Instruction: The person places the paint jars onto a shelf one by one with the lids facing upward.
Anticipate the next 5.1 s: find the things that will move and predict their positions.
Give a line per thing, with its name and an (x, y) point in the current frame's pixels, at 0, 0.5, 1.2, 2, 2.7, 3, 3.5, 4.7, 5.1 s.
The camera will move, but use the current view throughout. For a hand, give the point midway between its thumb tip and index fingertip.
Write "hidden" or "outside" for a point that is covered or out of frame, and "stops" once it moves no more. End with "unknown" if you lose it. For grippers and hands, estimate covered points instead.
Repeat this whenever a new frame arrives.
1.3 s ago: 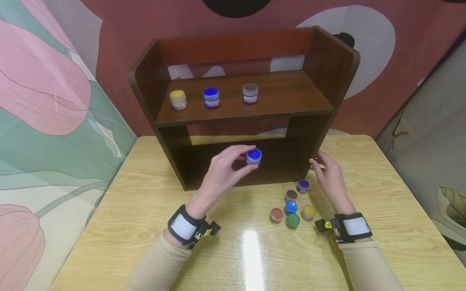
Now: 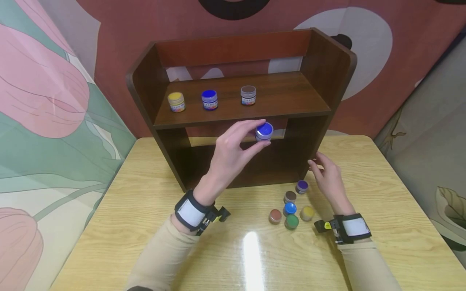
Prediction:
paint jar with dark blue lid: (264, 131) (271, 123) (275, 113) (280, 103) (285, 96) (286, 93) stops
left hand: (269, 133) (276, 124) (280, 115) (285, 103) (289, 95) stops

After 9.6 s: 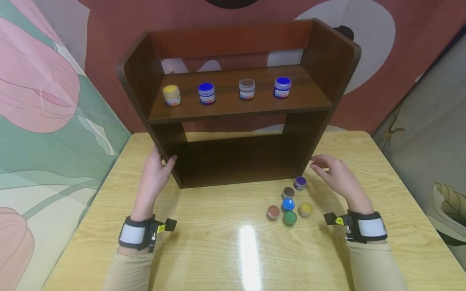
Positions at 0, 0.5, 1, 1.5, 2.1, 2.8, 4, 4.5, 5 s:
paint jar with dark brown lid: (288, 193) (288, 193) (288, 193) (288, 193) (289, 193) (288, 191) (293, 176) (293, 168) (297, 158)
right hand: (313, 163) (294, 182) (289, 191) (287, 194) (286, 196) (286, 194) (294, 177) (295, 169) (299, 157)

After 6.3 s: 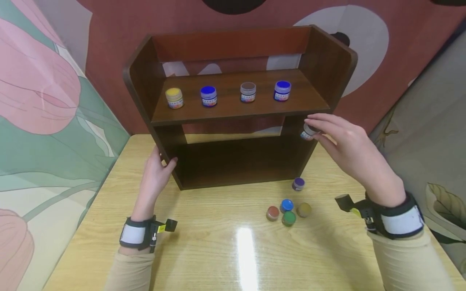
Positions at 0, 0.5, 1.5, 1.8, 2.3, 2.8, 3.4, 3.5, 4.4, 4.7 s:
paint jar with dark brown lid: (309, 131) (313, 119) (316, 97) (315, 94) (312, 90) (310, 91) hidden hidden hidden (313, 88)
right hand: (312, 132) (315, 118) (318, 97) (318, 93) (317, 89) (314, 87) (311, 90) (311, 90) (310, 88) (309, 87)

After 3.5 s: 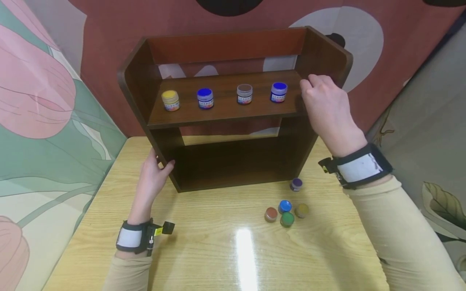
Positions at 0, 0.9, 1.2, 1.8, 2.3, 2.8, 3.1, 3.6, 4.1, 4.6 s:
right hand: (307, 91) (307, 89) (305, 88) (302, 101) (300, 127) (289, 155) (286, 170) (301, 182) (298, 184) (297, 184)

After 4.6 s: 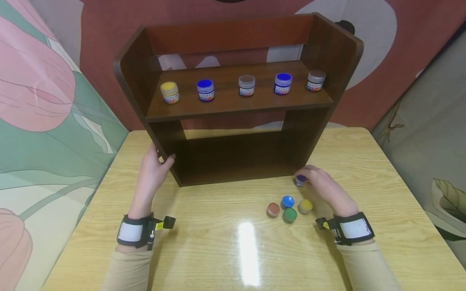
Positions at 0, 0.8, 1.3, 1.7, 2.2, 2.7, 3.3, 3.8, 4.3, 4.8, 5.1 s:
paint jar with purple lid: (300, 180) (295, 182) (294, 182) (293, 182) (293, 182) (295, 179) (291, 172) (287, 163) (282, 157) (279, 153) (278, 151)
right hand: (301, 180) (295, 182) (293, 182) (294, 182) (293, 182) (294, 178) (292, 172) (288, 162) (285, 155) (282, 153) (281, 151)

